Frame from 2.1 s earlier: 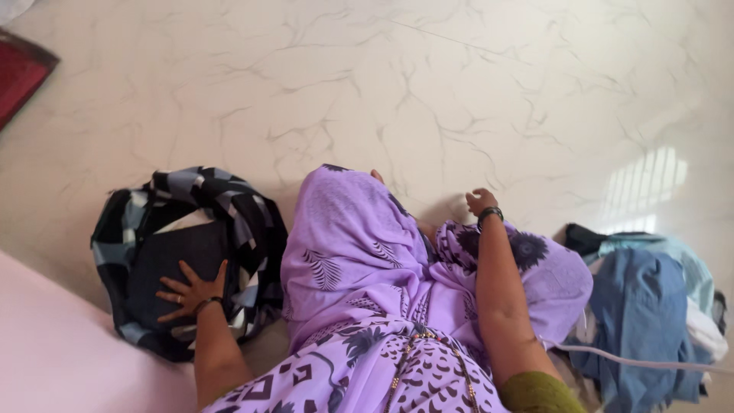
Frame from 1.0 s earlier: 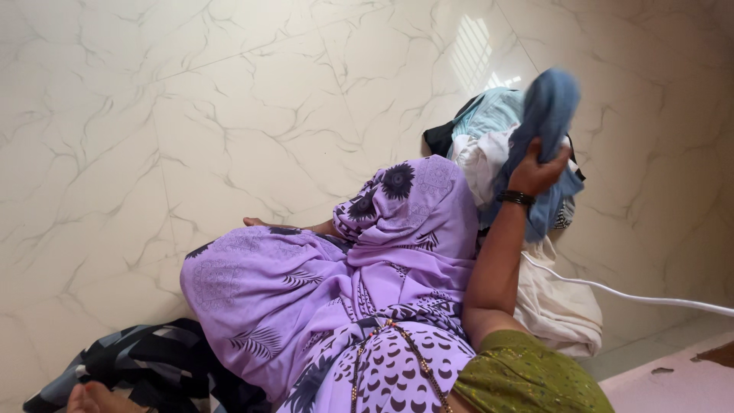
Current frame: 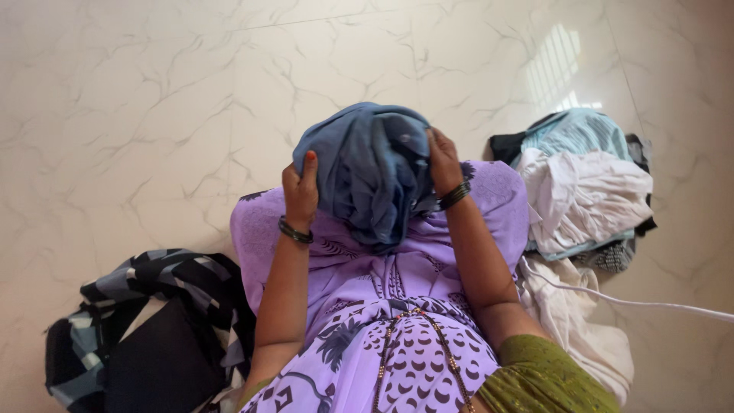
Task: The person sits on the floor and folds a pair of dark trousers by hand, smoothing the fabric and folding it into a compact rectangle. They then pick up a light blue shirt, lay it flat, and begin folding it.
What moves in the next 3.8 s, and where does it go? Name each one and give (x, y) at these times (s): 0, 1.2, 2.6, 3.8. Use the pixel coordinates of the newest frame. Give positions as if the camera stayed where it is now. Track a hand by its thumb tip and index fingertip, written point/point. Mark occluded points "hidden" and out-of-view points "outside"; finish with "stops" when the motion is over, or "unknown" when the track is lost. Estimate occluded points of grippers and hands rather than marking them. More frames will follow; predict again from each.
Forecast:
light blue button-up shirt: (367, 170) (360, 225) (363, 231) (353, 127)
left hand: (308, 156)/(317, 172) (276, 198)/(300, 181) (299, 191)/(309, 193) (259, 103)/(233, 106)
right hand: (428, 134)/(414, 130) (342, 262)/(326, 246) (375, 176)/(364, 169) (471, 53)/(474, 43)

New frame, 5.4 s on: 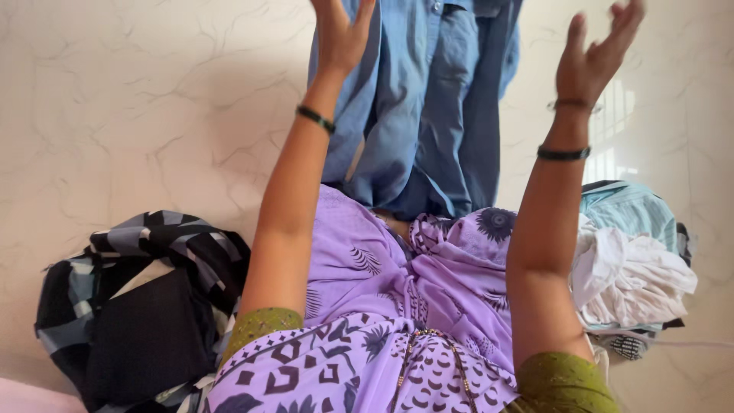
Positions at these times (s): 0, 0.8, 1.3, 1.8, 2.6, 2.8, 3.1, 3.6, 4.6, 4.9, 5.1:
light blue button-up shirt: (419, 98) (412, 69) (409, 66) (408, 72) (413, 80) (413, 76) (412, 79) (411, 82) (407, 95) stops
left hand: outside (386, 180)/(391, 148) (377, 157)/(378, 156) (370, 165)/(375, 157) (374, 167)/(370, 151) (374, 172)/(368, 156) (378, 171)/(383, 167) (387, 194)/(390, 179) (390, 177)/(389, 166) (390, 175)/(389, 166) (389, 158)/(387, 157)
right hand: (576, 23)/outside (457, 164)/(478, 139) (553, 152)/(566, 137) (451, 166)/(474, 145) (428, 189)/(423, 176) (421, 193)/(413, 183) (423, 191)/(417, 181) (427, 201)/(418, 190) (440, 170)/(443, 168) (423, 168)/(430, 166) (422, 170)/(422, 166)

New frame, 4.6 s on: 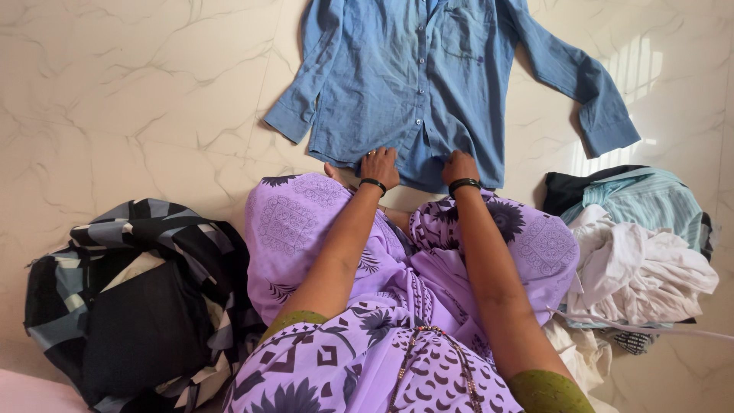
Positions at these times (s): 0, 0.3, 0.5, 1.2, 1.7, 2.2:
left hand: (393, 168)/(393, 157) (394, 166)/(393, 157) (393, 149)/(391, 148) (402, 171)/(399, 158) (333, 149)/(308, 142) (310, 140)/(298, 142)
right hand: (447, 161)/(450, 159) (429, 161)/(437, 158) (428, 163)/(428, 158) (429, 173)/(431, 168) (488, 182)/(507, 186) (506, 160)/(512, 154)

